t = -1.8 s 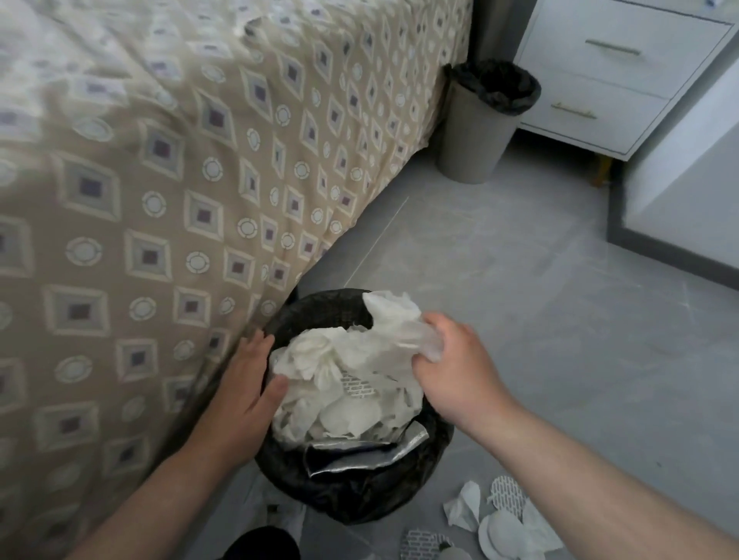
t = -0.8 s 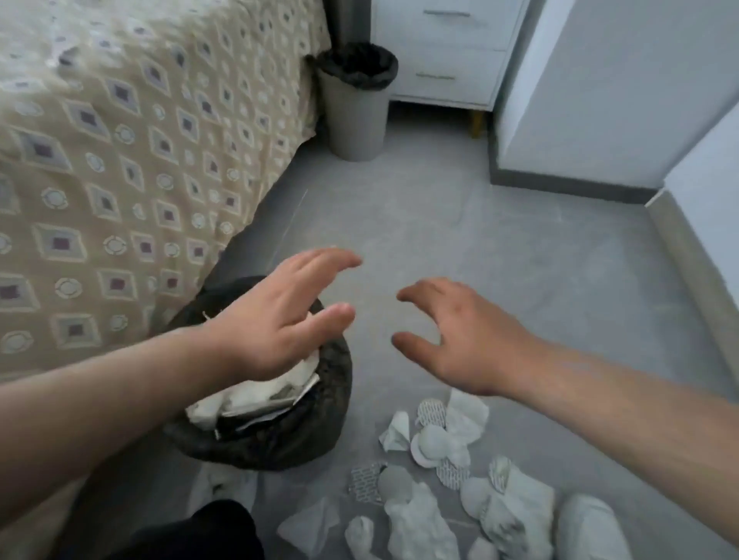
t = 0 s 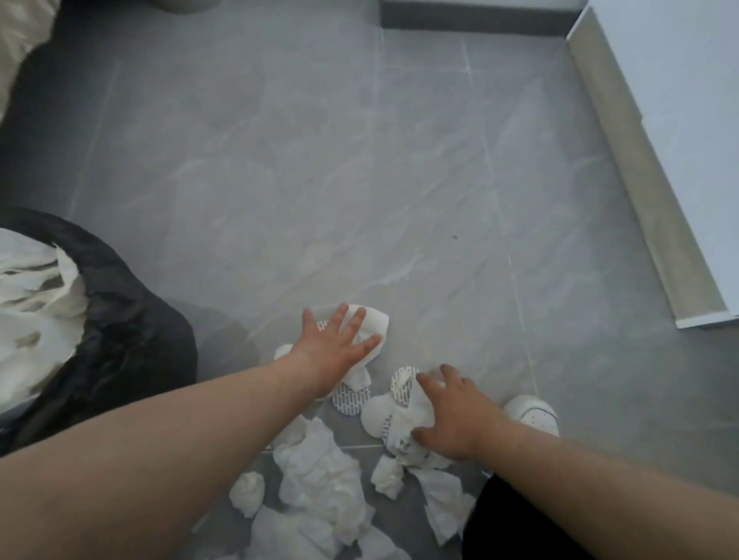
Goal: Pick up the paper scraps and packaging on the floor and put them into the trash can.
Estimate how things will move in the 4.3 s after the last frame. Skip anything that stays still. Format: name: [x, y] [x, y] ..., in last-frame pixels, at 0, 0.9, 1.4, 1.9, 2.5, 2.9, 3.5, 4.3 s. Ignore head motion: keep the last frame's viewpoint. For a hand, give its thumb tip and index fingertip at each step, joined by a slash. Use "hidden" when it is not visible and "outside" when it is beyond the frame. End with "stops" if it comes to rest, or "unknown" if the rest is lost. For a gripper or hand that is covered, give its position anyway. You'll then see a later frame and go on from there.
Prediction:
bunch of tissue and round seals: [352, 341] [332, 371] [328, 341] [179, 193] outside outside outside hidden
bunch of round seals and crumpled paper: [398, 416] [377, 416] [396, 368] [335, 215] [151, 276] [160, 288] outside outside
left hand: [335, 360]/[380, 329] [312, 378]/[327, 348] [328, 361]/[320, 335] [178, 220]/[175, 187] outside outside outside outside
right hand: [411, 427]/[419, 371] [386, 434]/[385, 394] [377, 377]/[386, 365] [288, 225]/[321, 208] [121, 288]/[148, 273] [125, 305]/[155, 287] outside outside

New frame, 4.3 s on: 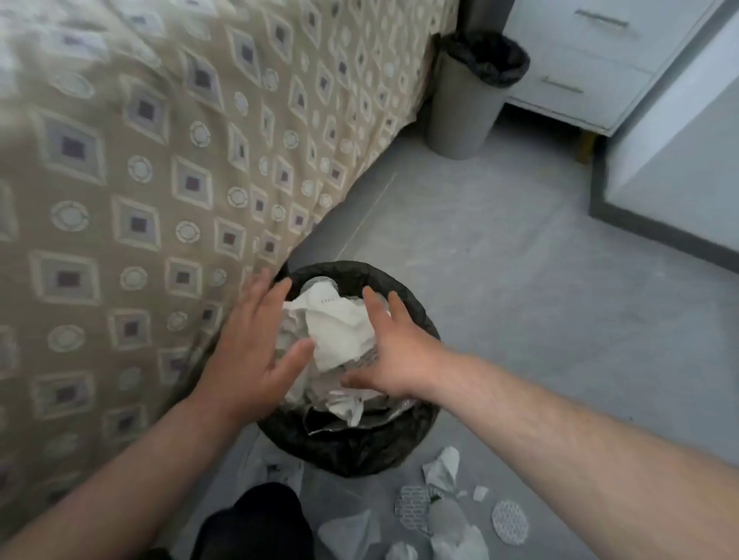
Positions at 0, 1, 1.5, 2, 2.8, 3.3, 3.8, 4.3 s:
crumpled white paper wad: outside outside outside outside [461, 507] [496, 361] [362, 325] [373, 332]
folded white tissue: outside outside outside outside outside [690, 442] [537, 401] [490, 378]
large crumpled white tissue: [457, 537] [457, 537] [457, 537] [462, 554] [472, 474] stops
left hand: [314, 339]/[291, 276] outside/[375, 515] outside outside/[447, 537] [455, 499]/[465, 519] [505, 357]/[489, 365] [337, 344]/[343, 327] [338, 365]/[339, 293]
right hand: [337, 378]/[363, 283] outside outside outside [554, 546]/[543, 511] [616, 395]/[607, 359] [506, 370]/[503, 346] [473, 346]/[467, 321]

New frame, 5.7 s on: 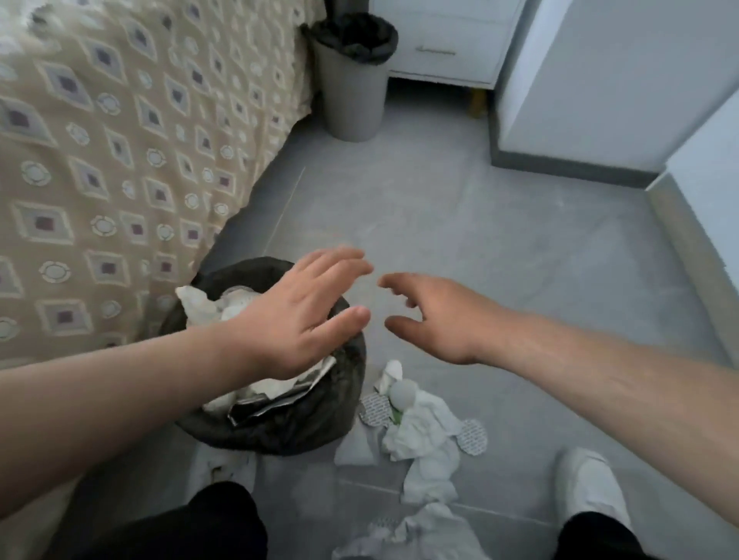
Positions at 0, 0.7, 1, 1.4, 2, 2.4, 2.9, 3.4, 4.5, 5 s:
large crumpled white tissue: [420, 425] [420, 425] [426, 422] [431, 422] [428, 298] [300, 296] [271, 332] [246, 343] stops
round printed seal: [471, 436] [471, 436] [469, 432] [487, 440] [525, 330] [446, 314] [372, 308] [288, 321] [282, 289] [282, 289]
left hand: [375, 308]/[372, 267] [427, 444]/[423, 381] [416, 417]/[418, 402] [431, 398]/[417, 405] [431, 312]/[431, 293] [301, 307]/[309, 304] [278, 360]/[267, 300] [189, 356]/[172, 311] [435, 418]/[430, 384] [375, 422]/[405, 380]
right hand: [382, 317]/[378, 273] [491, 444]/[487, 422] [470, 430]/[473, 414] [476, 432]/[489, 430] [505, 315]/[522, 318] [431, 301]/[442, 303] [354, 294]/[365, 296] [268, 316]/[284, 288] [448, 354]/[451, 331] [441, 452]/[439, 393]

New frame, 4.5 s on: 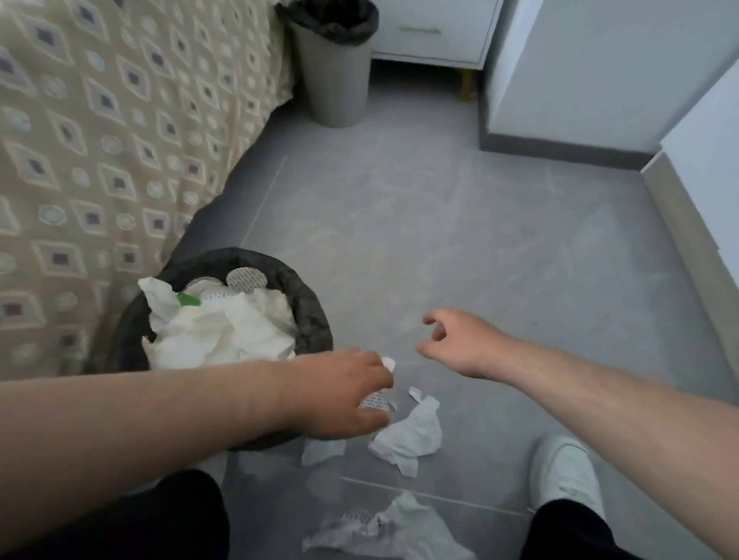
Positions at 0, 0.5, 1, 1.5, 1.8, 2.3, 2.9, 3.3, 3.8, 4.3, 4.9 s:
round seal with translucent paper scrap: [323, 448] [323, 448] [363, 434] [375, 419] [405, 329] [270, 313] [241, 320] [241, 320] hidden hidden hidden
small white tissue: [410, 435] [410, 435] [406, 430] [433, 413] [454, 325] [380, 312] [311, 314] [218, 327] [227, 336] stops
left hand: [390, 410]/[392, 375] [349, 414]/[382, 371] [363, 413]/[379, 398] [383, 408]/[379, 390] [406, 324]/[401, 315] [232, 302]/[227, 303] [150, 303]/[142, 278] [121, 342]/[128, 308] [136, 359]/[121, 304] [332, 531]/[362, 479] [377, 557]/outside
right hand: [415, 344]/[422, 320] [415, 444]/[415, 384] [423, 427]/[417, 413] [447, 408]/[439, 400] [468, 328]/[457, 318] [381, 299]/[384, 299] [308, 310]/[303, 301] [200, 308]/[215, 260] [192, 354]/[232, 290] [385, 368]/[394, 344] [393, 441]/[362, 407]

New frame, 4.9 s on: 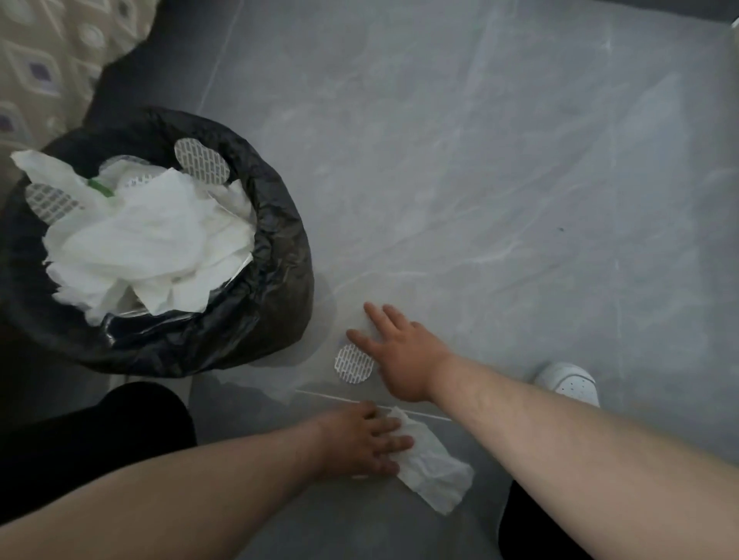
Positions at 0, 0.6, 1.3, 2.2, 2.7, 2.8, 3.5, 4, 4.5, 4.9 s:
printed white wrapper: [418, 460] [371, 392] [359, 354] [388, 226] [32, 195] [67, 209] [69, 218] [49, 231] outside outside
round printed seal: [354, 363] [422, 346] [412, 339] [478, 164] [368, 167] [360, 176] [226, 203] hidden hidden hidden
left hand: [362, 474]/[376, 476] [365, 401]/[359, 399] [362, 379]/[351, 373] [395, 241]/[375, 221] [74, 212]/[52, 208] [94, 222]/[70, 225] outside/[7, 171] [107, 235]/[48, 155] [17, 227]/[44, 192] [74, 270]/[99, 249]
right hand: [383, 361]/[349, 324] [432, 344]/[420, 332] [419, 334]/[410, 318] [469, 168]/[466, 142] [353, 172]/[343, 148] [345, 180]/[335, 158] [211, 209]/[203, 180] [132, 270]/[179, 187] [87, 270]/[129, 170] [166, 265]/[199, 192]

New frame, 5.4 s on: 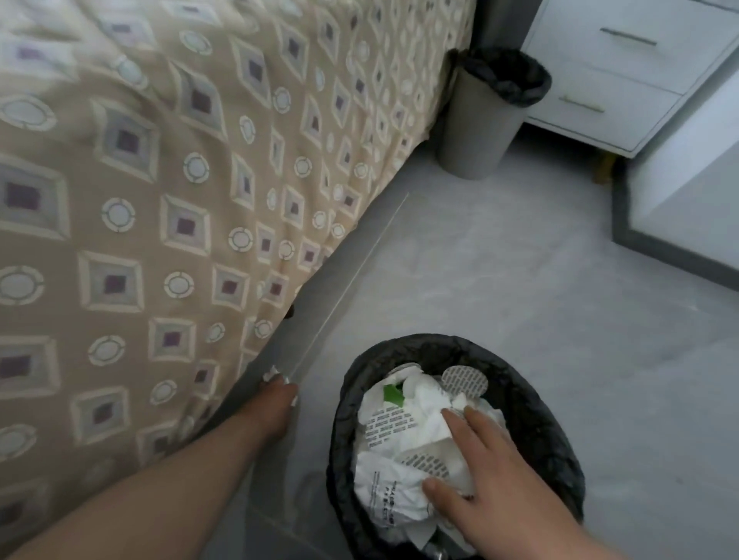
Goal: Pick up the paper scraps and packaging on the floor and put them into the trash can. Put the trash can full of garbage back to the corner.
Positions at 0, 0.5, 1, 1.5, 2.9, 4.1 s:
small white paper scrap: [278, 381] [320, 354] hidden hidden hidden hidden
left hand: [281, 408]/[288, 404] [308, 357]/[306, 353] [393, 369]/[391, 356] [436, 278]/[448, 290] unknown
right hand: [420, 477]/[442, 397] [434, 480]/[450, 387] [554, 430]/[552, 389] [608, 340]/[580, 341] unknown

